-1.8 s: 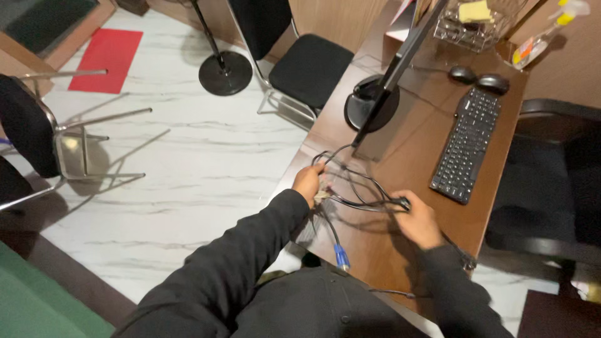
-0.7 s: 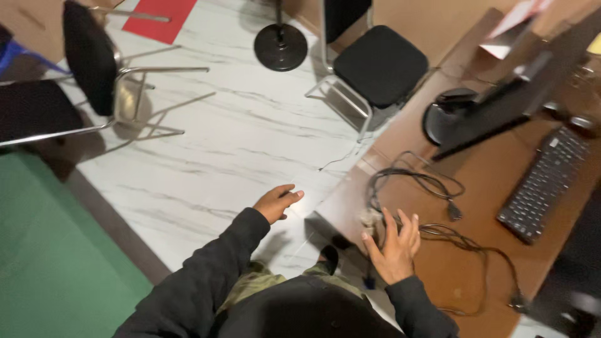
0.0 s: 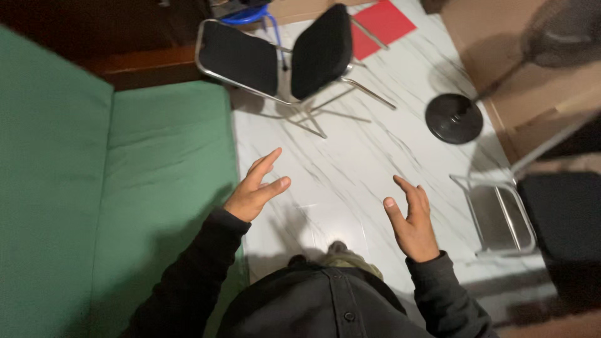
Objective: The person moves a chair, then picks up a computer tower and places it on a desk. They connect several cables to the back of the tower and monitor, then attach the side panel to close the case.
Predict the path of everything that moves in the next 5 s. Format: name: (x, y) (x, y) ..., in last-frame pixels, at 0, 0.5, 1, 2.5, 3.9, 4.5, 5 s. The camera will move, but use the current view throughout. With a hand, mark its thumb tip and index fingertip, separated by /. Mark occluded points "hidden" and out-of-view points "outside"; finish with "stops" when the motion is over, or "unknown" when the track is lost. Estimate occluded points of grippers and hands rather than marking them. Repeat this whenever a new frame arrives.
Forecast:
black padded chair with chrome frame: (291, 61) (291, 61) (291, 61) (279, 103) (346, 44) (345, 29) (358, 40)
left hand: (285, 179)/(279, 149) (281, 93)/(261, 77) (272, 37)/(251, 29) (209, 79)/(194, 87) (306, 18)/(320, 21) (299, 12)/(316, 20) (359, 1)/(369, 1)
right hand: (387, 200)/(397, 180) (363, 107)/(371, 81) (331, 51)/(335, 27) (264, 17)/(282, 12) (309, 32)/(320, 21) (304, 16)/(317, 24) (360, 48)/(372, 51)

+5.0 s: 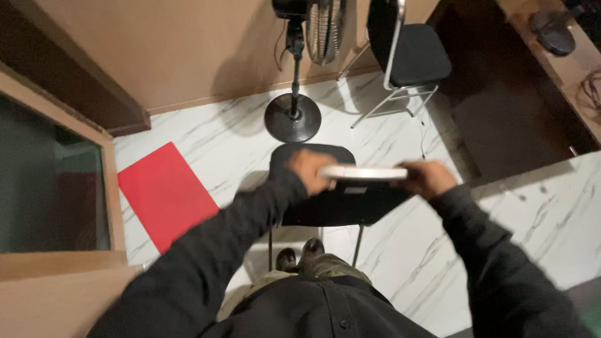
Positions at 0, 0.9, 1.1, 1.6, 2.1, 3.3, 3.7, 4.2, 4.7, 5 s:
black padded chair with chrome frame: (329, 188) (537, 120) (543, 104) (539, 101) (539, 94) outside outside hidden hidden hidden
left hand: (333, 185)/(333, 171) (534, 89)/(553, 76) (528, 79)/(545, 71) (460, 109)/(474, 113) (450, 120)/(473, 133) outside outside outside outside outside
right hand: (400, 185)/(400, 170) (587, 138)/outside (567, 138)/(585, 124) (492, 157)/(503, 140) (495, 158)/(498, 133) outside outside outside outside outside

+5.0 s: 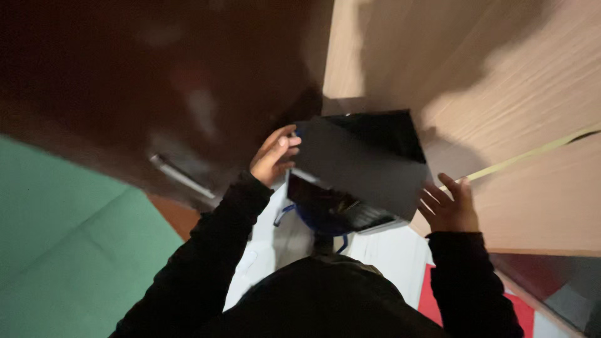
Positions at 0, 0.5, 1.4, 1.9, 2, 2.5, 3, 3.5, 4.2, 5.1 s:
black computer tower: (357, 174) (343, 147) (338, 134) (331, 126) (332, 129) (325, 132) (318, 148) (307, 172) (272, 214) (241, 252)
left hand: (281, 140)/(291, 128) (305, 123)/(284, 122) (297, 120)/(294, 118) (286, 114)/(284, 120) (284, 117)/(283, 124) (277, 121)/(277, 126) (260, 147)/(261, 149) (246, 177)/(255, 175) (208, 254)/(215, 240) (149, 330)/(182, 290)
right hand: (466, 182)/(441, 178) (411, 149)/(400, 162) (402, 136)/(387, 143) (393, 123)/(380, 127) (392, 123)/(379, 127) (386, 125)/(374, 128) (374, 136)/(361, 141) (364, 144)/(353, 150) (310, 152)/(302, 159) (290, 165)/(282, 176)

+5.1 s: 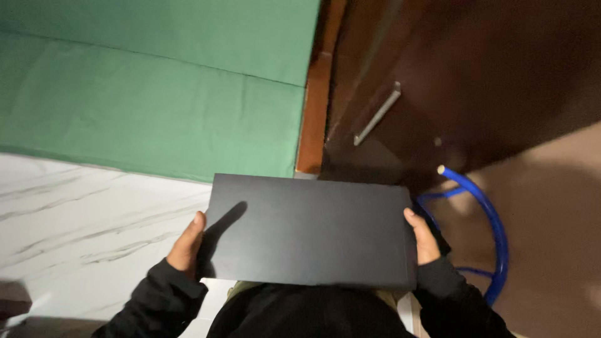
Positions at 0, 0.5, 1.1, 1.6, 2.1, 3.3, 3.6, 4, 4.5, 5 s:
black computer tower: (308, 232) (234, 231) outside outside outside hidden hidden hidden hidden hidden
left hand: (200, 211)/(238, 206) (68, 264)/(111, 208) outside unknown
right hand: (409, 209)/(388, 208) (360, 194)/(348, 196) (137, 220)/(153, 230) outside outside unknown

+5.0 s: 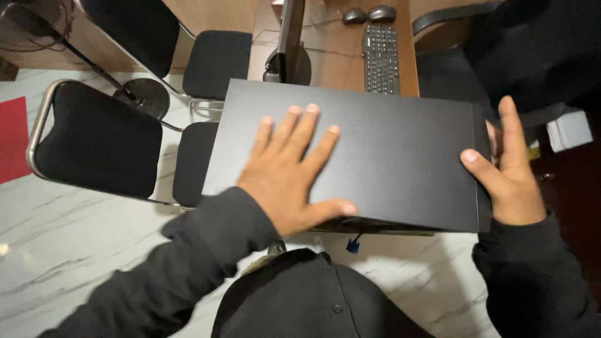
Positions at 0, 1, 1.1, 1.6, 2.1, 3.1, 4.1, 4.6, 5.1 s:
black computer tower: (347, 160) (313, 166) (303, 167) (302, 164) (308, 179) (357, 150) (375, 148) (372, 147) (344, 158)
VGA cable with blue plugs: (354, 244) hidden hidden hidden (407, 138) (518, 202) (372, 196) (454, 225) (364, 265)
black power cable: hidden (420, 150) (398, 165) (407, 154) (417, 152) (592, 189) (401, 179) (501, 182) (423, 259)
left hand: (350, 217)/(330, 130) (313, 216)/(369, 153) (305, 218)/(361, 153) (319, 195)/(362, 149) (352, 191)/(364, 168) (401, 189)/(423, 143) (361, 181)/(365, 135) (371, 207)/(369, 133) (346, 221)/(388, 188)
right hand: (466, 160)/(498, 113) (413, 177)/(420, 151) (399, 180)/(407, 148) (356, 170)/(352, 146) (403, 148)/(401, 123) (553, 166)/(516, 126) (376, 184)/(376, 135) (508, 225)/(518, 208) (404, 246)/(388, 237)

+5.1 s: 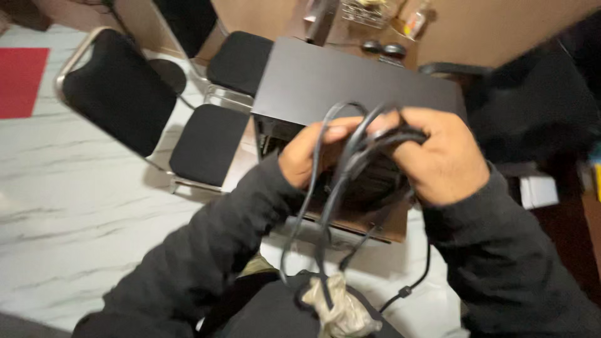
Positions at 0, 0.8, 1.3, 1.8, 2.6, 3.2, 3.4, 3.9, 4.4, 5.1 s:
VGA cable with blue plugs: (343, 188) (96, 64) (231, 110) (353, 66) (333, 92) (302, 3) outside outside outside (205, 5)
black power cable: (394, 160) (182, 78) (184, 11) outside (321, 85) (278, 79) stops
left hand: (342, 111)/(379, 114) (151, 111)/(160, 75) (143, 16)/(158, 10) outside (319, 67)/(323, 67) (270, 56)/(281, 23) outside outside outside outside
right hand: (383, 135)/(371, 136) (221, 48)/(214, 52) outside outside (388, 64)/(397, 55) outside outside outside outside (207, 22)/(218, 23)

